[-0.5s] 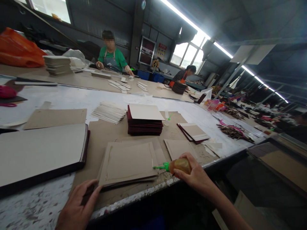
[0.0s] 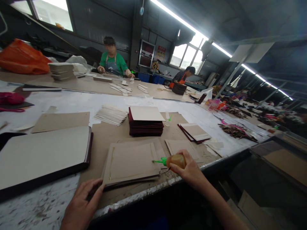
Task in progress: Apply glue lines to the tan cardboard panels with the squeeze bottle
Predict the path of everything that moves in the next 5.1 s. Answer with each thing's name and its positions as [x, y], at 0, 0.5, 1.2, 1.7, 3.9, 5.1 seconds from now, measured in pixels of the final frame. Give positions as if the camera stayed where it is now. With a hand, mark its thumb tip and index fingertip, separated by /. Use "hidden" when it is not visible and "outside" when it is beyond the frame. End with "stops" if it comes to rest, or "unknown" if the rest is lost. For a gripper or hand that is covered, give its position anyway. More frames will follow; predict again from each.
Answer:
glue squeeze bottle with green nozzle: [176, 162] [165, 167] [167, 175] [199, 192] [185, 177] [130, 146]
tan cardboard panel: [132, 162] [133, 162] [129, 164] [135, 161] [184, 135] [184, 135]
left hand: [103, 186]/[101, 182] [101, 184]/[106, 175] [100, 187]/[100, 185] [102, 185]/[104, 186] [127, 173]/[126, 166] [102, 194]/[107, 183]
right hand: [171, 164]/[176, 157] [166, 160]/[171, 159] [169, 168]/[172, 168] [205, 188]/[198, 182] [185, 173]/[187, 170] [124, 147]/[133, 142]

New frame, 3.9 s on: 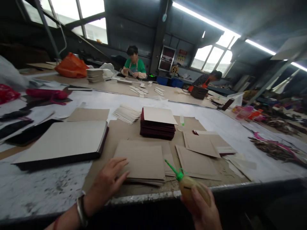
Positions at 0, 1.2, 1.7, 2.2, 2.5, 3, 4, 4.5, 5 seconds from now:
glue squeeze bottle with green nozzle: [193, 191] [137, 144] [138, 151] [138, 151] [137, 160] [136, 171] [169, 181] [188, 184] [181, 155]
left hand: [130, 170]/[131, 163] [106, 184]/[112, 175] [103, 184]/[110, 175] [103, 183]/[109, 176] [104, 184]/[110, 176] [106, 184]/[110, 176] [106, 185]/[111, 177] [107, 185]/[112, 177] [105, 189]/[114, 180]
right hand: [193, 187]/[197, 183] [131, 144]/[141, 140] [132, 152]/[142, 147] [131, 152]/[141, 147] [131, 162]/[141, 155] [131, 174]/[139, 165] [164, 182]/[172, 174] [183, 184]/[190, 179] [176, 155]/[184, 152]

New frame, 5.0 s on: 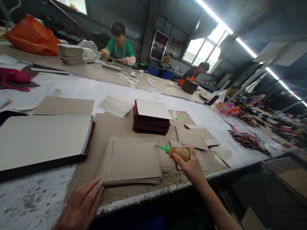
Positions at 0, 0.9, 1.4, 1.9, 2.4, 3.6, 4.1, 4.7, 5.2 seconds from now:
glue squeeze bottle with green nozzle: [179, 153] [177, 150] [182, 165] [185, 174] [180, 164] [166, 165] [170, 166] [170, 163] [168, 164]
left hand: [95, 197]/[106, 186] [95, 197]/[105, 188] [95, 194]/[106, 187] [98, 193]/[106, 184] [95, 195]/[105, 188] [102, 189]/[105, 170] [99, 183]/[104, 168] [112, 147]/[112, 148] [109, 150]/[111, 143]
right hand: [175, 154]/[181, 150] [172, 152]/[179, 147] [177, 167]/[183, 160] [180, 176]/[186, 169] [174, 165]/[182, 159] [170, 160]/[172, 158] [172, 161]/[173, 160] [174, 157]/[172, 156] [172, 159]/[172, 158]

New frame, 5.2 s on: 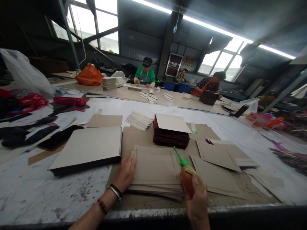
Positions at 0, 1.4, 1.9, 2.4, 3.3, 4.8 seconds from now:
glue squeeze bottle with green nozzle: [190, 180] hidden hidden [157, 157] [155, 153] [178, 189]
tan cardboard panel: [154, 166] [69, 141] [49, 149] [17, 162] stops
left hand: [134, 159]/[135, 153] outside unknown

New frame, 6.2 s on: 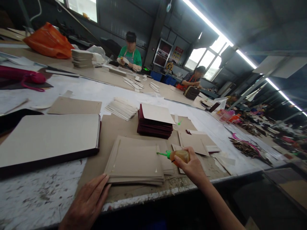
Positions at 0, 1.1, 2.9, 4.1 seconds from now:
glue squeeze bottle with green nozzle: [180, 157] [183, 171] [172, 176] [169, 177]
tan cardboard panel: [137, 159] [136, 159] hidden [132, 166]
left hand: [97, 192]/[110, 183] [107, 163]/[110, 159] unknown
right hand: [176, 156]/[181, 153] [178, 169]/[184, 166] [175, 175]/[175, 172] [175, 171]/[171, 170]

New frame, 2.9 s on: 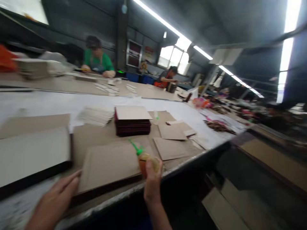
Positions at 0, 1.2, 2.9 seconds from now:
glue squeeze bottle with green nozzle: [147, 164] [146, 166] [132, 194]
tan cardboard panel: hidden [105, 170] [96, 168]
right hand: [148, 161]/[152, 160] [150, 158]/[147, 159] [126, 193]/[138, 180]

